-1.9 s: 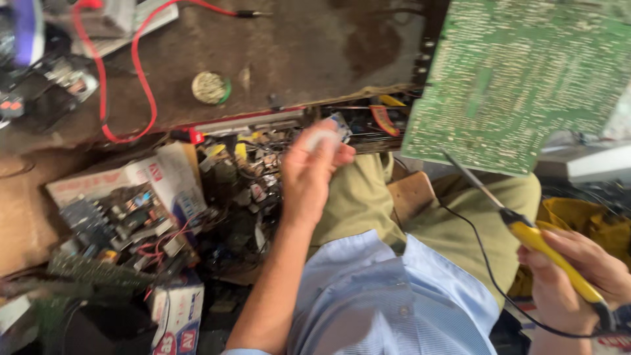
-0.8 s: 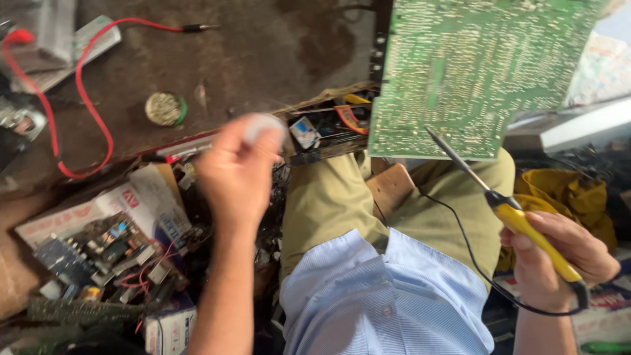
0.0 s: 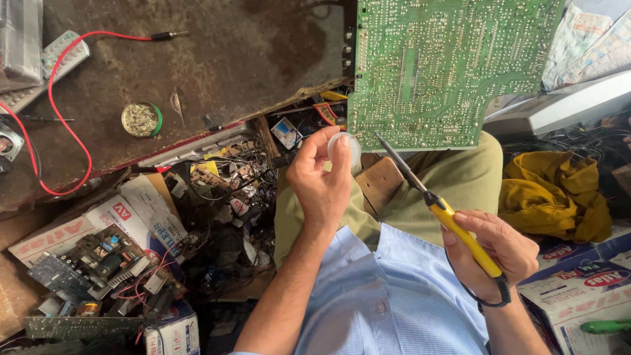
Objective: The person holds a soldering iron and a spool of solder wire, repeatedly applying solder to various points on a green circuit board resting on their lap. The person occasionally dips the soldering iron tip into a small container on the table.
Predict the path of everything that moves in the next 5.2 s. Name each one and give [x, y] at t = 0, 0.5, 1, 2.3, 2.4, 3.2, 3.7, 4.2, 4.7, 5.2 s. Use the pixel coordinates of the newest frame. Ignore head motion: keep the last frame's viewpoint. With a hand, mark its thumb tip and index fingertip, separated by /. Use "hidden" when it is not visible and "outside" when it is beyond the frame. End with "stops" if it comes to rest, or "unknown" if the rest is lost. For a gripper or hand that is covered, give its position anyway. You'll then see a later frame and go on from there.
yellow-handled soldering iron: [446, 217] [428, 207] [403, 196] [391, 183] [392, 184] [412, 196] [469, 238] [478, 221] [439, 216] [431, 212]
small white solder wire spool: [344, 150] [339, 146] [322, 138] [304, 134] [305, 135] [324, 153] [165, 273] [298, 200] [351, 168] [350, 167]
left hand: [344, 141]/[338, 130] [338, 134]/[333, 126] [320, 127]/[316, 119] [305, 127]/[299, 115] [306, 129]/[300, 118] [325, 146]/[318, 134] [177, 284]/[192, 268] [293, 197]/[293, 192] [345, 155]/[341, 160] [343, 152]/[341, 160]
right hand: [447, 221]/[461, 213] [434, 214]/[446, 204] [411, 208]/[418, 198] [400, 200]/[403, 185] [401, 202]/[405, 187] [421, 212]/[425, 199] [492, 259]/[493, 238] [492, 240]/[501, 229] [448, 230]/[457, 216] [443, 227]/[450, 212]

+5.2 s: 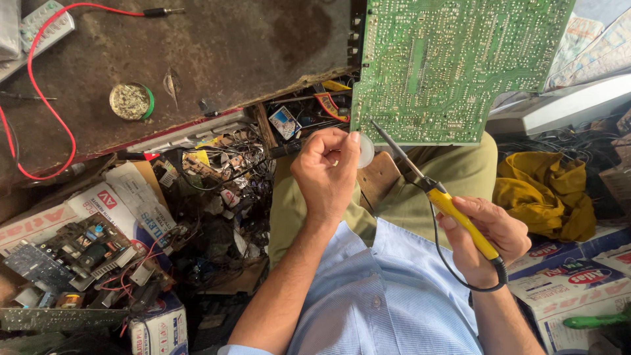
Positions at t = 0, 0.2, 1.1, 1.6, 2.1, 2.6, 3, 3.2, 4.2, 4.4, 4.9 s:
yellow-handled soldering iron: [440, 199] [439, 200] [436, 192] [435, 191] [433, 192] [431, 189] [438, 189] [448, 201] [433, 188] [431, 186] [421, 186]
small white solder wire spool: [359, 151] [360, 152] [362, 152] [361, 151] [357, 149] [356, 146] [355, 147] [353, 149] [352, 142] stops
left hand: [353, 135]/[350, 144] [355, 136]/[351, 145] [358, 137]/[353, 146] [357, 136]/[352, 146] [354, 136]/[348, 142] [353, 134]/[348, 139] [350, 134]/[345, 139] [349, 136]/[344, 142] [346, 129]/[344, 136] [346, 128]/[344, 133] [344, 124]/[341, 130]
right hand: [451, 214]/[459, 199] [450, 213]/[459, 199] [451, 207]/[451, 194] [450, 206]/[449, 193] [446, 211]/[450, 196] [441, 198]/[451, 191] [451, 203]/[457, 193] [459, 210]/[465, 201] [445, 202]/[452, 188] [443, 200]/[449, 186] [432, 197]/[439, 187]

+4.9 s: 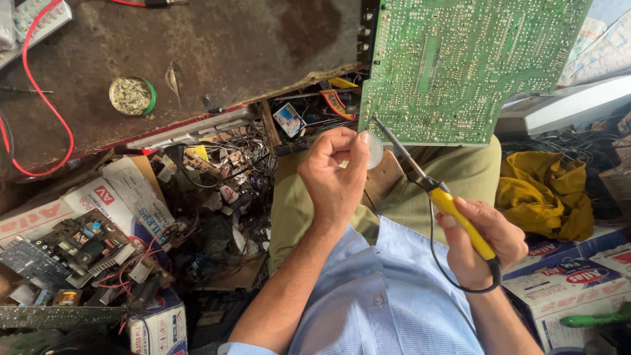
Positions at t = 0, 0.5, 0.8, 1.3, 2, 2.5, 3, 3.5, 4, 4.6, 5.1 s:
yellow-handled soldering iron: [441, 199] [438, 188] [436, 188] [436, 188] [440, 194] [508, 214] [488, 201] [451, 198] [436, 186] [430, 173] [425, 173]
small white solder wire spool: [368, 151] [364, 147] [362, 148] [362, 145] [363, 154] [350, 157] [337, 161] [359, 147] [352, 139] [347, 133] [344, 132]
left hand: [363, 136]/[360, 142] [359, 132]/[353, 140] [358, 133]/[353, 142] [357, 131]/[353, 138] [355, 140]/[353, 144] [209, 251]/[201, 258] [327, 158]/[326, 155] [351, 131]/[347, 138] [343, 124]/[340, 131] [337, 117]/[337, 123] [338, 118]/[335, 121]
right hand: [452, 210]/[459, 201] [453, 206]/[455, 192] [452, 206]/[453, 192] [447, 204]/[451, 190] [456, 212]/[457, 199] [537, 235]/[533, 217] [501, 219]/[511, 208] [457, 210]/[469, 197] [443, 200]/[453, 184] [438, 185]/[446, 170] [433, 185]/[438, 171]

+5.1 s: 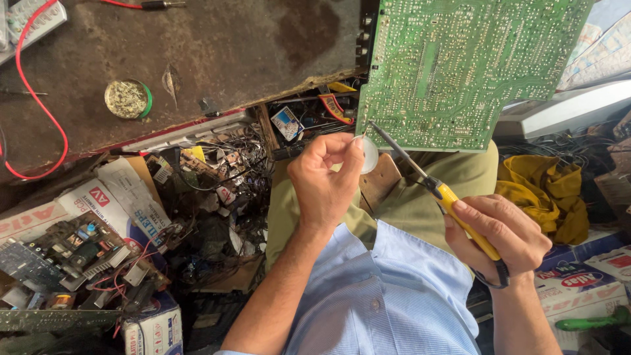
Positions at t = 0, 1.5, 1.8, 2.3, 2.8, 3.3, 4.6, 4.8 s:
yellow-handled soldering iron: [446, 198] [461, 199] [480, 218] [494, 214] [503, 223] [444, 239] [420, 206] [421, 205]
small white solder wire spool: [364, 155] [367, 164] [372, 172] [246, 209] [202, 223] [269, 174] [328, 129] [330, 129]
left hand: [358, 142]/[354, 144] [363, 152]/[354, 155] [367, 160]/[358, 166] [235, 203]/[244, 192] [197, 216]/[198, 208] [274, 184]/[276, 174] [334, 134]/[334, 128] [337, 134]/[336, 129]
right hand: [453, 209]/[460, 198] [473, 213]/[482, 202] [491, 232]/[501, 217] [505, 229]/[514, 217] [512, 241]/[526, 229] [452, 258]/[465, 248] [426, 218]/[437, 211] [428, 218]/[440, 209]

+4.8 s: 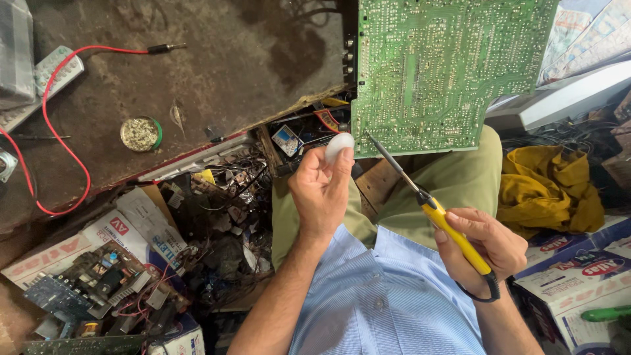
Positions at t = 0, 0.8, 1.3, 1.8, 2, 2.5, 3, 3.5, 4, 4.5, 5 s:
yellow-handled soldering iron: [434, 212] [448, 203] [446, 210] [452, 207] [453, 208] [456, 209] [456, 212] [461, 205] [464, 200] [503, 217] [519, 253]
small white solder wire spool: [339, 149] [354, 157] [366, 159] [375, 162] [376, 163] [376, 164] [371, 165] [369, 166] [367, 168] [324, 182] [221, 319]
left hand: [346, 153]/[345, 149] [364, 163]/[358, 150] [375, 164]/[370, 153] [383, 169]/[377, 161] [385, 169]/[378, 163] [385, 170]/[379, 162] [381, 172]/[376, 163] [378, 172]/[373, 163] [376, 175]/[369, 164] [329, 191]/[329, 178] [208, 307]/[199, 307]
right hand: [442, 224]/[453, 214] [461, 217]/[465, 204] [456, 223]/[461, 211] [466, 224]/[466, 208] [467, 223]/[466, 209] [470, 228]/[470, 212] [468, 230]/[473, 215] [471, 213]/[479, 205] [474, 208]/[483, 197] [523, 229]/[526, 211] [535, 264]/[544, 237]

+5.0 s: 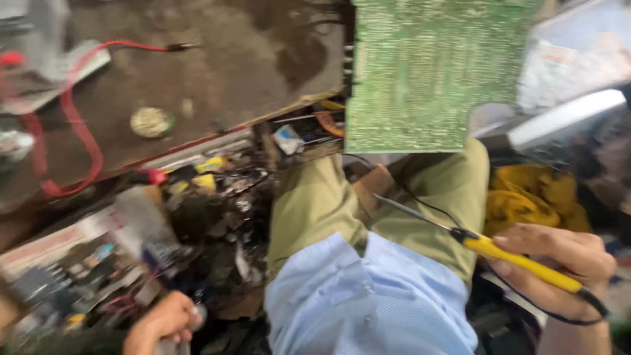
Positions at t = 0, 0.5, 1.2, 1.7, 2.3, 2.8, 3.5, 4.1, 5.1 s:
yellow-handled soldering iron: [483, 246] [479, 226] [445, 216] [442, 211] [441, 207] [444, 206] [441, 205] [436, 204] [424, 203]
small white solder wire spool: [197, 316] [328, 166] [357, 154] [355, 155] [354, 155] [354, 153] [353, 151] [353, 150] [341, 152]
left hand: [185, 302]/[176, 301] [331, 173]/[332, 164] [362, 157]/[359, 160] [359, 159]/[358, 157] [359, 158]/[357, 156] [360, 156]/[355, 157] [358, 154]/[355, 152] [359, 155]/[355, 154] [344, 159]/[343, 147]
right hand: [498, 256]/[506, 230] [485, 244]/[498, 226] [448, 228]/[460, 213] [446, 224]/[457, 209] [445, 219]/[453, 205] [447, 217]/[455, 204] [448, 218]/[458, 200] [442, 217]/[452, 202] [430, 216]/[439, 197]

